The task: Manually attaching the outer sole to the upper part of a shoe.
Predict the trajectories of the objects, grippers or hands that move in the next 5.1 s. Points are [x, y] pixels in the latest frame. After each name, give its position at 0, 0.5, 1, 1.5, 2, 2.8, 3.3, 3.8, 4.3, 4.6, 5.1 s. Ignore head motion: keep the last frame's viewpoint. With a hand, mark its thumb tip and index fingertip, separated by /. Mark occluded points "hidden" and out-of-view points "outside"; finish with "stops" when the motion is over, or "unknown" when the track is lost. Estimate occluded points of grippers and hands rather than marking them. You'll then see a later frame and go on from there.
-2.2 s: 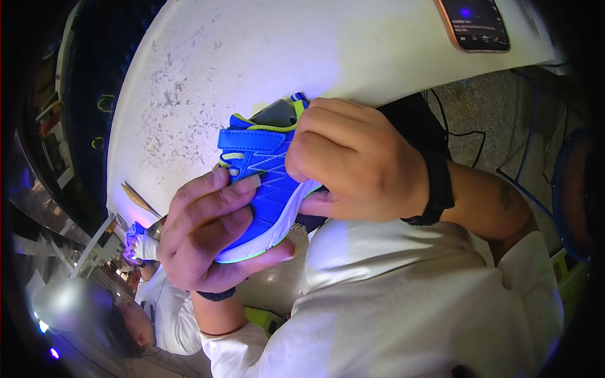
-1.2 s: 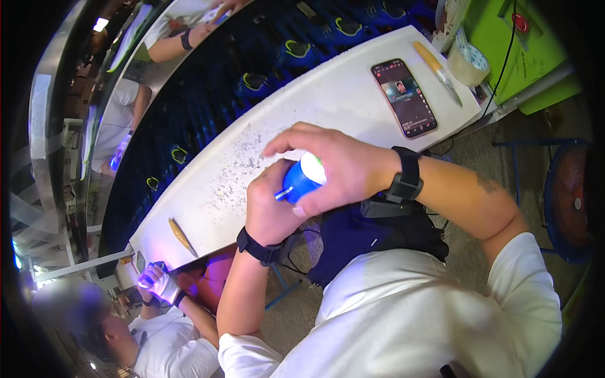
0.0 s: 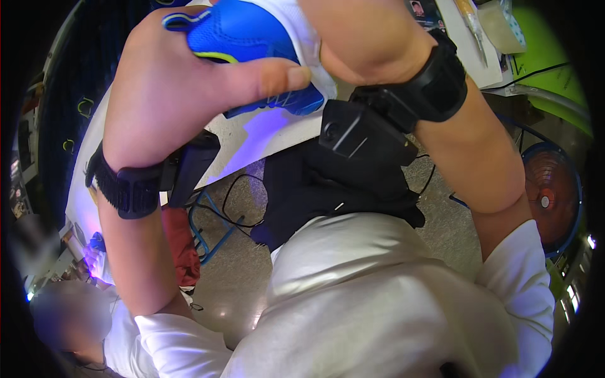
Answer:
blue shoe upper: [248, 43] [234, 167] hidden hidden hidden hidden hidden hidden hidden hidden hidden
white and lime sole: [304, 43] [260, 191] hidden hidden hidden hidden hidden hidden hidden hidden hidden
blue shoe upper: hidden hidden outside outside outside [209, 152] [200, 132] [272, 146] [285, 167] [292, 185] [298, 184]
white and lime sole: hidden hidden hidden hidden hidden hidden [331, 95] [307, 190] [324, 206] [325, 229] [333, 227]
left hand: [280, 83]/[252, 43] [238, 202]/[201, 174] [221, 149]/[184, 125] [220, 153]/[182, 132] [227, 158]/[187, 138] [232, 184]/[174, 142] [228, 143]/[186, 113] [282, 219]/[247, 185] [318, 236]/[285, 228] [316, 245]/[281, 241] [322, 237]/[284, 244]

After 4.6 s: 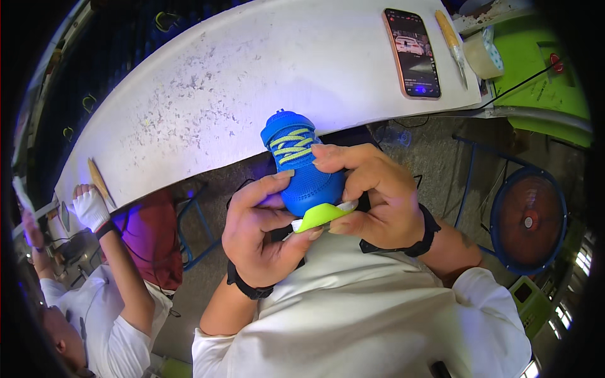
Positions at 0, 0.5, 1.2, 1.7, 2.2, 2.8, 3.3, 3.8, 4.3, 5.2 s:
blue shoe upper: [302, 165] [307, 164] [330, 137] [356, 117] [346, 114] [273, 166] [269, 168] [241, 172] [254, 129] [247, 129]
white and lime sole: [323, 216] [331, 216] [369, 174] [380, 146] [379, 138] [283, 205] [279, 206] [260, 201] [283, 114] [267, 112]
left hand: [317, 225]/[286, 217] [324, 216]/[289, 217] [345, 180]/[321, 173] [353, 153]/[333, 140] [347, 149]/[326, 133] [293, 239]/[249, 183] [288, 229]/[245, 200] [255, 204]/[211, 191] [284, 147]/[240, 98] [270, 143]/[243, 124]
right hand: [330, 230]/[350, 197] [337, 223]/[351, 188] [394, 135]/[362, 155] [394, 133]/[393, 114] [404, 110]/[389, 94] [304, 198]/[311, 162] [290, 196]/[310, 172] [273, 197]/[273, 172] [297, 47]/[241, 81] [265, 148]/[220, 69]

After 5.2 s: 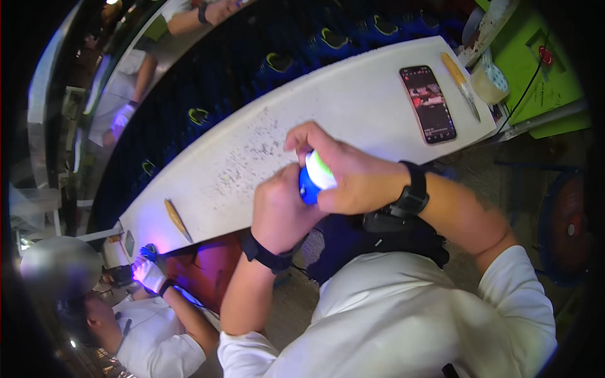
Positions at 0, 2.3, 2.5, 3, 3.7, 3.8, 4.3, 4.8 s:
blue shoe upper: [331, 40] [312, 45] [310, 56] [326, 150] [298, 147] [290, 151] [308, 177] [335, 175]
white and lime sole: hidden hidden outside outside [383, 137] [376, 160] [371, 176] [342, 206]
left hand: [325, 194]/[305, 181] [290, 192]/[268, 181] [292, 193]/[268, 181] [329, 195]/[300, 163] [324, 195]/[310, 155] [308, 194]/[296, 162] [295, 185]/[287, 157] [334, 190]/[314, 160]
right hand: [321, 198]/[288, 147] [308, 54]/[309, 27] [302, 64]/[300, 39] outside [390, 142]/[387, 131] [383, 169]/[383, 143] [394, 182]/[393, 168] [349, 209]/[356, 198]

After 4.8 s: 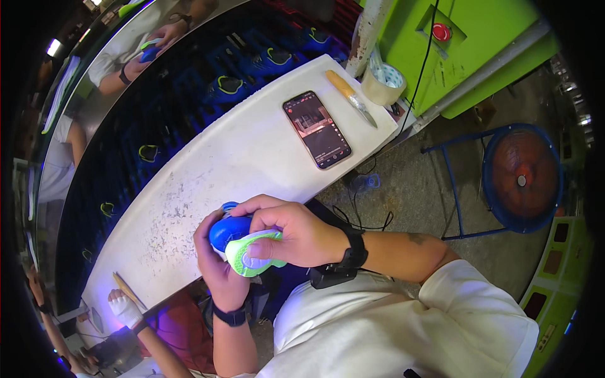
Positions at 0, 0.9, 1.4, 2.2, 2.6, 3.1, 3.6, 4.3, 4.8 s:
blue shoe upper: [232, 230] [256, 255] [255, 255] [267, 217] [245, 241] [239, 256] [228, 265] [218, 226] [214, 249]
white and lime sole: [253, 252] [297, 284] [298, 289] [343, 223] [302, 242] [254, 289] [244, 279] [256, 229] [235, 230]
left hand: [237, 242]/[213, 220] [284, 292]/[255, 291] [283, 287]/[254, 293] [298, 246]/[274, 239] [280, 260]/[248, 244] [267, 299]/[228, 277] [225, 292]/[209, 286] [231, 255]/[208, 237] [238, 252]/[217, 235]
right hand: [251, 257]/[255, 245] [287, 289]/[293, 266] [288, 285]/[290, 262] [299, 210]/[285, 221] [319, 166]/[245, 222] [261, 285]/[269, 264] [254, 276]/[252, 255] [232, 200]/[228, 197] [223, 273]/[189, 236]

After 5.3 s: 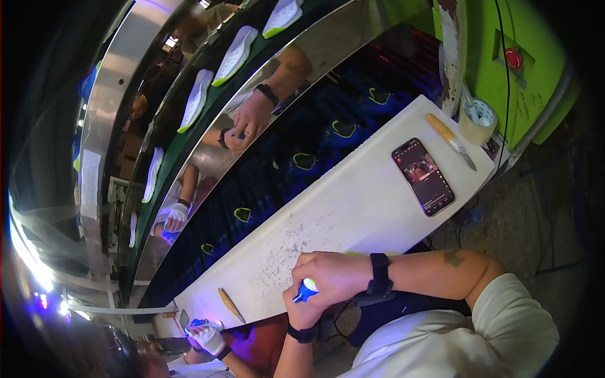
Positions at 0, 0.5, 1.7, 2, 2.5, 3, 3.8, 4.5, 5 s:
blue shoe upper: [304, 292] [311, 288] [332, 275] [334, 281] [349, 260] [328, 278] [346, 302] [322, 295] hidden
white and lime sole: [310, 284] [319, 280] [341, 262] [344, 255] [356, 253] [340, 291] [354, 286] [352, 299] outside
left hand: [331, 290]/[315, 276] [335, 289]/[321, 276] [347, 287]/[331, 272] [355, 286]/[338, 277] [367, 274]/[337, 263] [329, 296]/[315, 267] [315, 309]/[317, 288] [306, 305]/[315, 281] [306, 276]/[289, 273]
right hand: [312, 303]/[301, 288] [319, 302]/[299, 276] [338, 272]/[324, 261] [345, 276]/[318, 243] [346, 262]/[313, 229] [349, 295]/[332, 256] [372, 273]/[358, 307] [370, 285]/[359, 282] unknown

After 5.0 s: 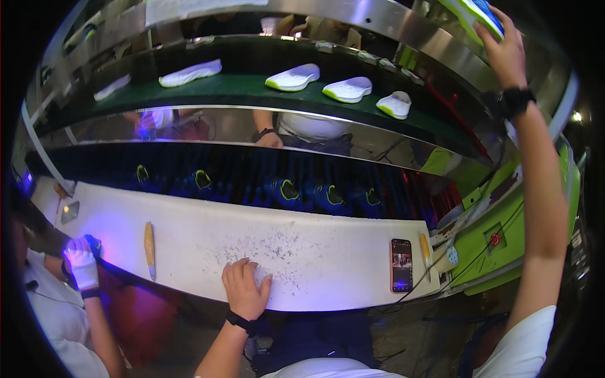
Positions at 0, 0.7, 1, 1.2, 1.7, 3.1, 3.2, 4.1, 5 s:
blue shoe upper: [329, 196] [328, 194] [318, 195] [292, 276] [293, 285] [340, 295] [333, 296] [330, 322] [346, 308]
white and lime sole: [347, 90] [347, 90] [347, 90] [347, 90] [324, 90] [371, 315] [366, 317] [345, 345] [366, 326]
left hand: [267, 278]/[255, 265] [265, 285]/[257, 279] [262, 288]/[253, 275] [297, 298]/[276, 258] [298, 308]/[289, 273] [337, 307]/[327, 291] [339, 318]/[324, 308] [339, 352]/[321, 345] [355, 331]/[347, 327]
right hand: [477, 24]/[487, 14] [327, 202]/[333, 189] [310, 198]/[318, 190] [302, 226]/[284, 194] [299, 103]/[306, 87] [360, 314]/[357, 314] [356, 317]/[354, 315] [347, 354]/[360, 338] [380, 311]/[358, 313]

